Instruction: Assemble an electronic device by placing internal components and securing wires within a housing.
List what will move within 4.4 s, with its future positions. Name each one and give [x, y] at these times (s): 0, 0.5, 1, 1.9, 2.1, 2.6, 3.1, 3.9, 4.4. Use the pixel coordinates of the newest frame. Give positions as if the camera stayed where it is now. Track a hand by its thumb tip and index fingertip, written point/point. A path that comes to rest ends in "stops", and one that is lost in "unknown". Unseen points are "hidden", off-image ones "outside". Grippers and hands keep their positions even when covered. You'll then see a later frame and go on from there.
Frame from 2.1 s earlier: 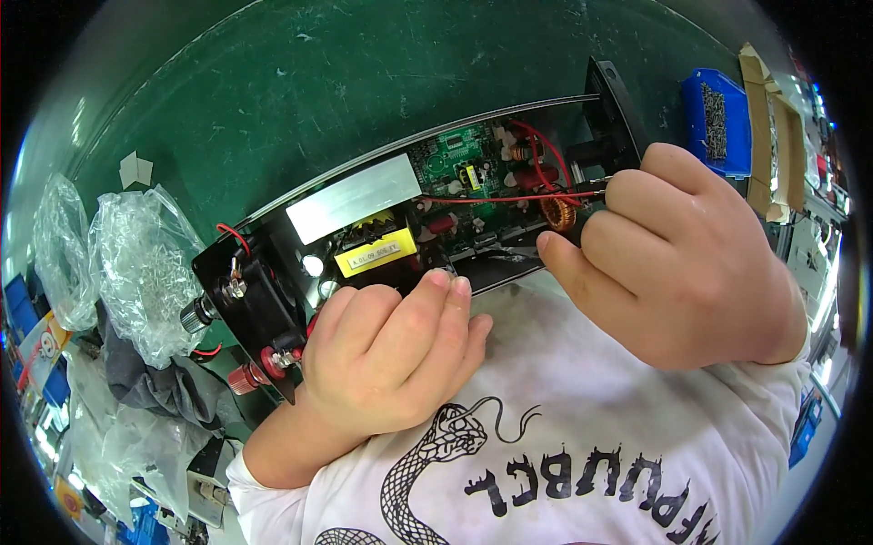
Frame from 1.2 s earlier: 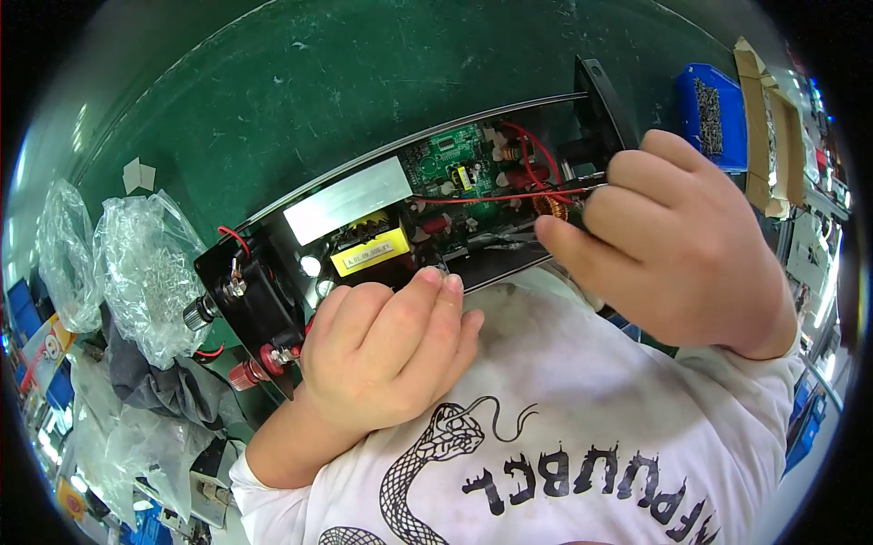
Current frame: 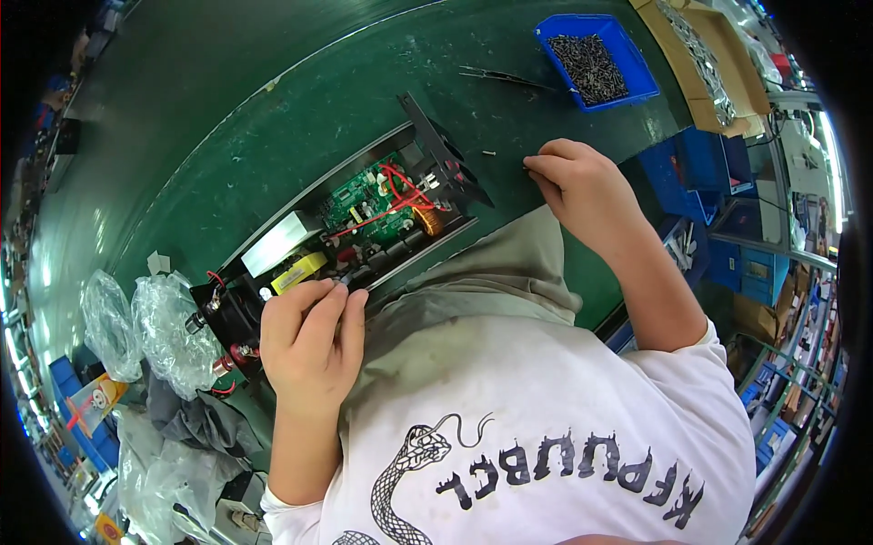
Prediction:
open black inverter housing with circuit board: [340, 241] [335, 242] [325, 248] [325, 248] [325, 248] [340, 244] [340, 253] [333, 253] [321, 244]
left hand: [355, 296]/[341, 290] [354, 294]/[342, 288] [354, 318]/[343, 315] [414, 332]/[411, 318] [384, 301]/[382, 290] [361, 279]/[358, 275] [363, 283]/[360, 278] [376, 284]/[374, 270] [372, 282]/[368, 264]
right hand: [538, 178]/[532, 168] [498, 157]/[498, 148] [523, 157]/[531, 149] [438, 307]/[437, 304] [465, 289]/[465, 285] [441, 316]/[435, 301] [418, 277]/[406, 266] [422, 262]/[409, 251] [418, 257]/[403, 245]

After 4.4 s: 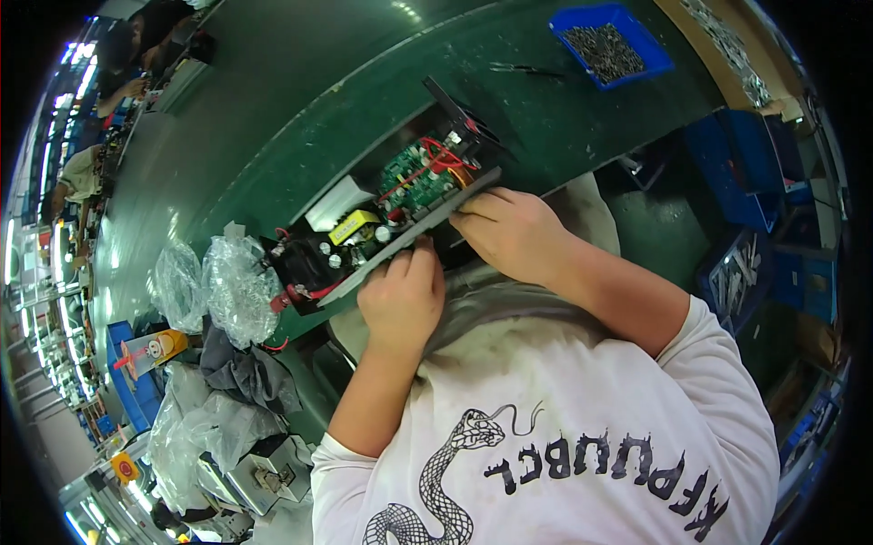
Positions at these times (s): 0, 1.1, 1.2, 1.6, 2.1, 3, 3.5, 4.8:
left hand: [428, 256]/[425, 238] [437, 257]/[432, 242] [437, 251]/[431, 226] [437, 246]/[428, 224] [440, 249]/[435, 239] [429, 259]/[413, 229] [431, 246]/[431, 214] [421, 256]/[417, 213]
right hand: [470, 235]/[455, 222] [476, 222]/[462, 205] [477, 223]/[468, 207] [478, 220]/[474, 205] [484, 225]/[489, 211] [490, 225]/[475, 212] [482, 219]/[456, 198] [474, 221]/[460, 215]

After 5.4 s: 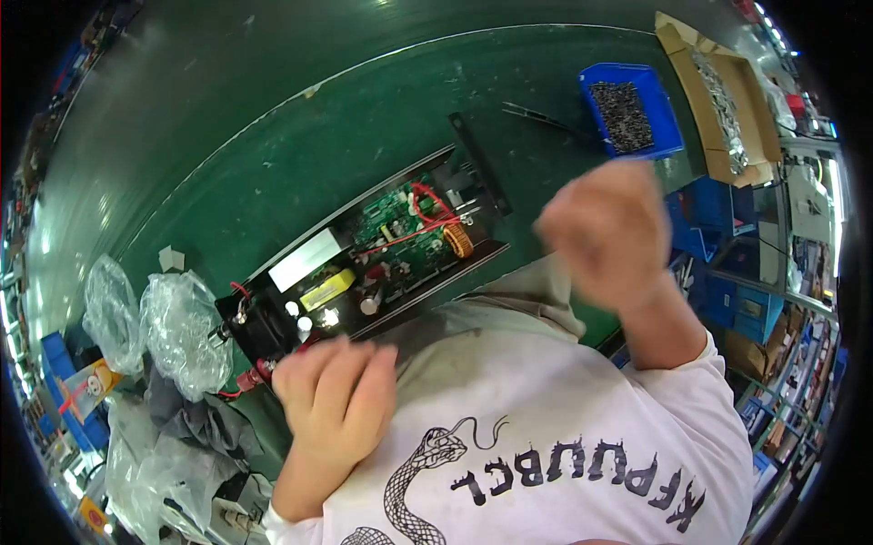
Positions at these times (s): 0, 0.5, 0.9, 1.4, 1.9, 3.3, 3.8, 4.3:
open black inverter housing with circuit board: [362, 262] [362, 262] [362, 262] [362, 262] [362, 262] [363, 248] [373, 245] [387, 224]
left hand: [378, 361]/[387, 351] [177, 349]/[170, 345] [203, 334]/[197, 330] [209, 392]/[206, 398] [374, 373]/[386, 384] [323, 351]/[317, 335] [366, 376]/[367, 362] [386, 363]/[388, 350]
right hand: [547, 225]/[544, 217] [615, 150]/[618, 142] [614, 170]/[618, 165] [613, 231]/[616, 231] [400, 394]/[390, 387] [381, 311]/[383, 314] [386, 315]/[369, 311] [383, 300]/[372, 288]

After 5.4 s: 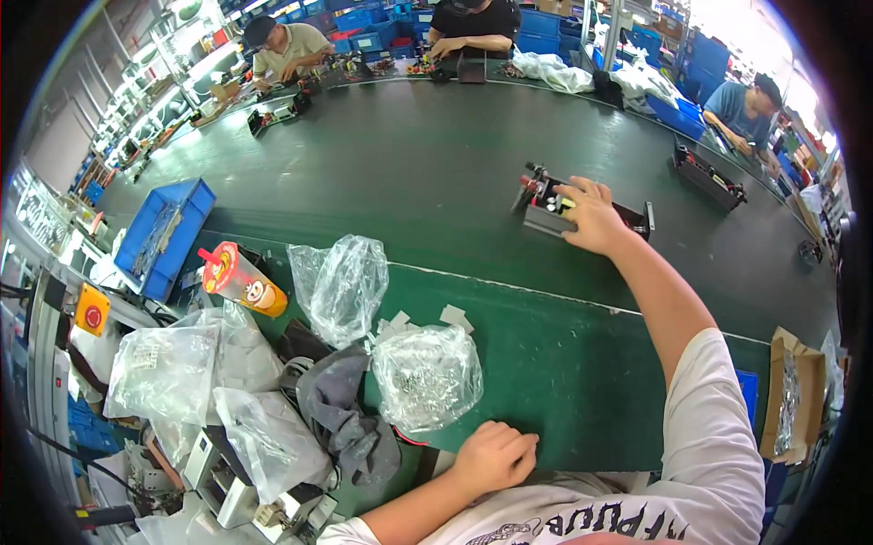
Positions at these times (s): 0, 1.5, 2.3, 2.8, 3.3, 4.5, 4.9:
open black inverter housing with circuit board: [580, 214] [671, 190] stops
left hand: [528, 446]/[533, 439] [362, 379]/[330, 350] [318, 382]/[317, 382] [328, 384]/[325, 382] [331, 386]/[328, 385] [517, 417]/[523, 400] [525, 414]/[522, 393]
right hand: [569, 237]/[570, 223] [596, 423]/[612, 399] [583, 425]/[595, 407] [585, 425]/[597, 408] [584, 425]/[596, 410] [600, 427]/[612, 414] [723, 386]/[726, 379]

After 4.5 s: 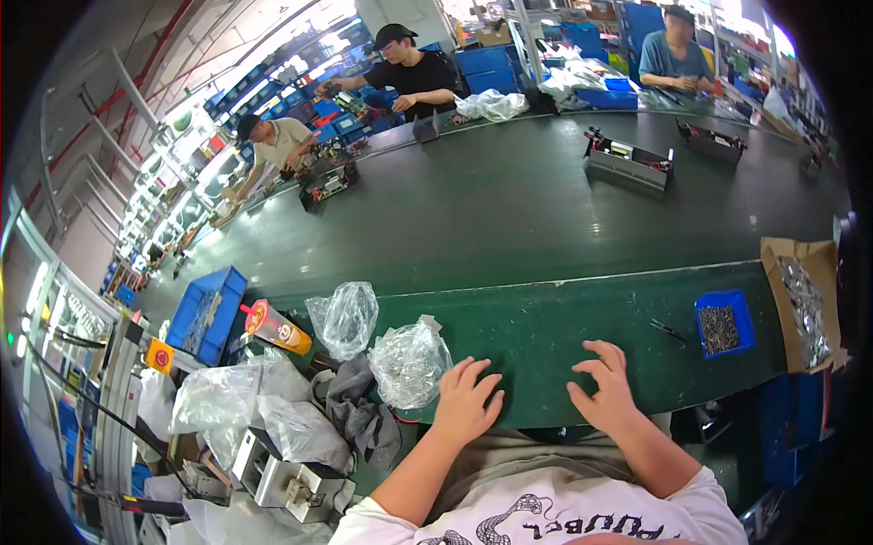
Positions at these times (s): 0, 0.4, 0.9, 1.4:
right hand: [576, 387]/[580, 370] [717, 319]/[719, 311] [724, 308]/[724, 308] [731, 301]/[734, 300]

